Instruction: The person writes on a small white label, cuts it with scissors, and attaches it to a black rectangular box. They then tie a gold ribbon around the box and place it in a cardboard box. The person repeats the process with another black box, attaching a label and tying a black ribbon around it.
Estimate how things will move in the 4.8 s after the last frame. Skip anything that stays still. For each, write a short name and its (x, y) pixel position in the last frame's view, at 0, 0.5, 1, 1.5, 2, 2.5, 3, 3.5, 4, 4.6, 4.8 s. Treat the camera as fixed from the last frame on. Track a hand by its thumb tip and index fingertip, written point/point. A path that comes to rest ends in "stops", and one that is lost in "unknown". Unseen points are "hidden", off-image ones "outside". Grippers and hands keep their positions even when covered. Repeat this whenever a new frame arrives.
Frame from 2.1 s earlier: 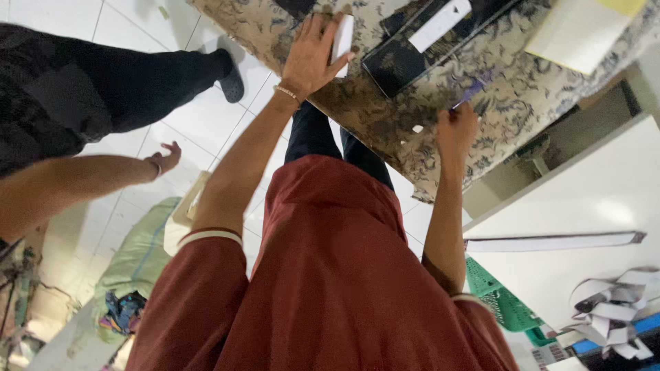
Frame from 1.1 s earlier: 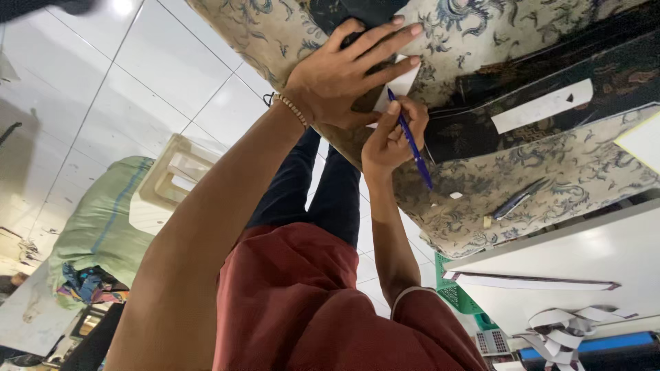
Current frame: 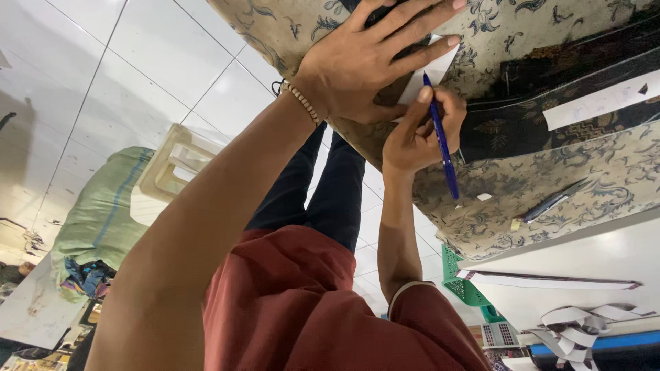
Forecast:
blue ballpoint pen: (441, 135) (439, 136) (441, 139) (442, 138) (444, 138) (444, 137) (443, 137) (450, 141) (439, 150) stops

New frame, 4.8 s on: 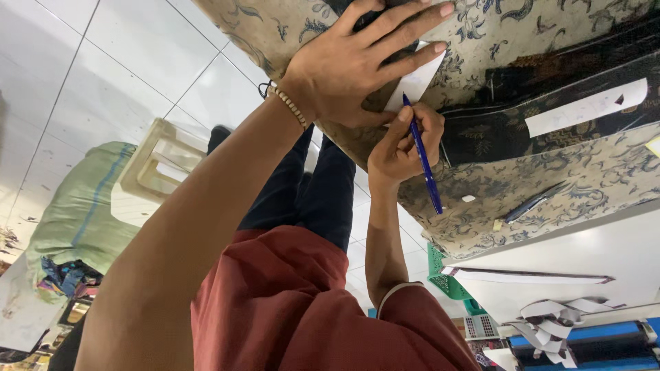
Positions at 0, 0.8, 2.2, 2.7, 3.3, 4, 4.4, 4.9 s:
blue ballpoint pen: (423, 154) (425, 157) (421, 157) (429, 158) (425, 158) (430, 159) (420, 168) (423, 163)
left hand: (385, 112)/(432, 47) (381, 108)/(428, 48) (389, 119)/(430, 47) (394, 124)/(433, 45) (391, 123)/(432, 45) (391, 124)/(433, 46) (387, 125)/(439, 45) (395, 127)/(440, 40)
right hand: (408, 106)/(411, 107) (415, 106)/(418, 110) (408, 108)/(410, 110) (413, 112)/(416, 114) (416, 109)/(416, 114) (420, 113)/(418, 116) (407, 123)/(409, 125) (408, 118)/(411, 121)

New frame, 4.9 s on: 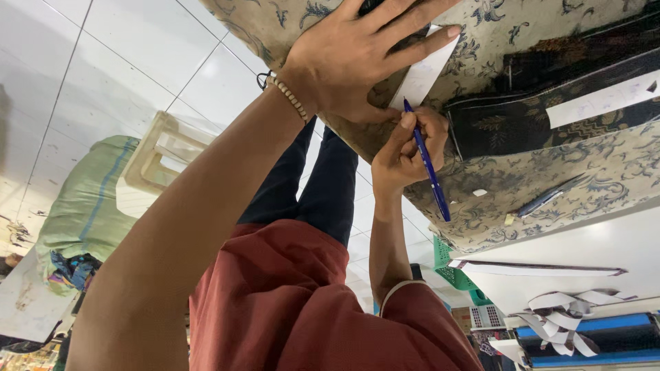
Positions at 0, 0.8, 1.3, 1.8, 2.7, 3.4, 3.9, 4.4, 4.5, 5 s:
blue ballpoint pen: (427, 160) (425, 166) (427, 166) (427, 165) (429, 168) (433, 169) (434, 168) (436, 170) (434, 170) (518, 232)
right hand: (412, 113)/(415, 116) (410, 116)/(413, 119) (411, 114)/(412, 120) (415, 115)/(414, 122) (417, 119)/(417, 124) (421, 118)/(422, 123) (422, 120)/(423, 126) (425, 119)/(423, 124) (422, 118)/(422, 125) (478, 194)/(464, 178)

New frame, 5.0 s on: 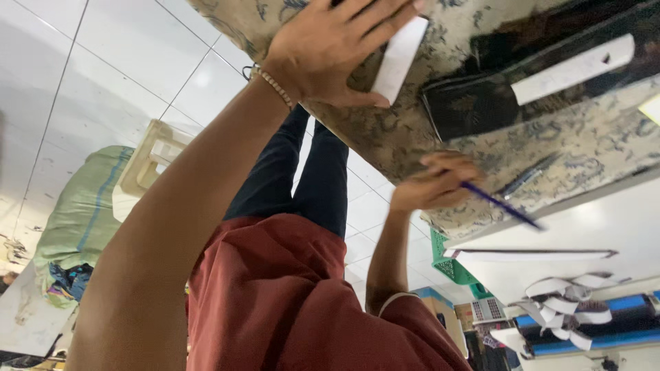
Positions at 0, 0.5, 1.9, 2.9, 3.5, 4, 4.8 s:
small white label strip: (400, 60) (395, 62) (369, 68) outside (634, 211) (637, 137) outside
small thread snip scissors: (527, 177) (527, 177) (527, 177) (527, 177) (527, 177) (498, 103) outside
left hand: (383, 106)/(412, 8) (373, 85)/(401, 21) (365, 60)/(375, 26) outside (627, 216)/(656, 182) (636, 143)/(611, 140) outside
right hand: (463, 175)/(449, 161) (522, 155)/(558, 157) (419, 188)/(432, 172) (620, 197)/outside outside (469, 111)/(498, 112) outside/(638, 210)

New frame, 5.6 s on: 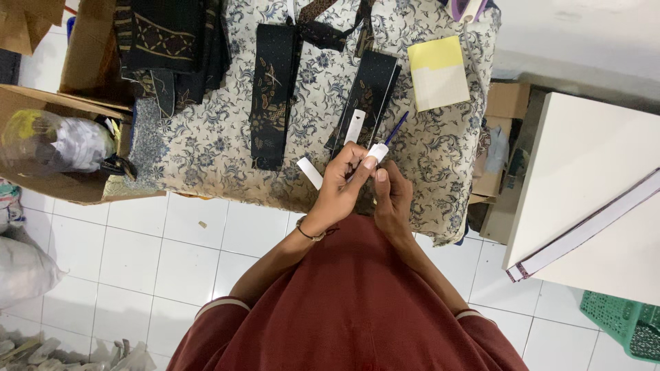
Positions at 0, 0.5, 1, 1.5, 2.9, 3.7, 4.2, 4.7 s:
small white label strip: (372, 158) (375, 159) (382, 163) (386, 166) (380, 161) (374, 163) (366, 162) (365, 168)
small thread snip scissors: (381, 166) (381, 171) hidden hidden (382, 172) (384, 174) (394, 175) (415, 151)
left hand: (371, 161)/(373, 163) (372, 162)/(376, 168) (379, 165)/(379, 171) (383, 166)/(386, 167) (377, 161)/(377, 170) (373, 165)/(375, 172) (372, 168)/(370, 146) (371, 174)/(373, 152)
right hand: (384, 171)/(375, 182) (383, 175)/(376, 185) (386, 173)/(374, 180) (384, 181)/(380, 173) (385, 179)/(377, 181) (385, 182)/(377, 186) (401, 187)/(385, 180) (418, 157)/(404, 154)

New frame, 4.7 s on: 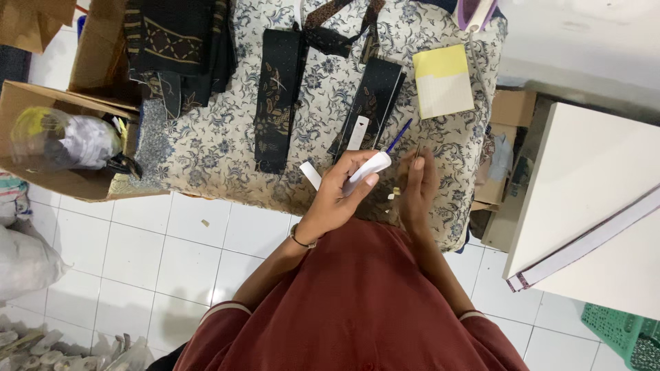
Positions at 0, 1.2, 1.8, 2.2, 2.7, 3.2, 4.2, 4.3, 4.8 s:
small white label strip: (368, 170) (355, 160) (333, 152) (309, 141) (308, 53) outside outside outside hidden
small thread snip scissors: (418, 155) (436, 168) (439, 168) stops
left hand: (374, 176)/(376, 155) (362, 167)/(361, 145) (338, 153)/(337, 151) (312, 139)/(312, 142) (309, 55)/(310, 50) outside outside outside outside
right hand: (421, 160)/(407, 157) (432, 171)/(446, 162) (394, 97)/(401, 85) outside outside outside outside outside unknown

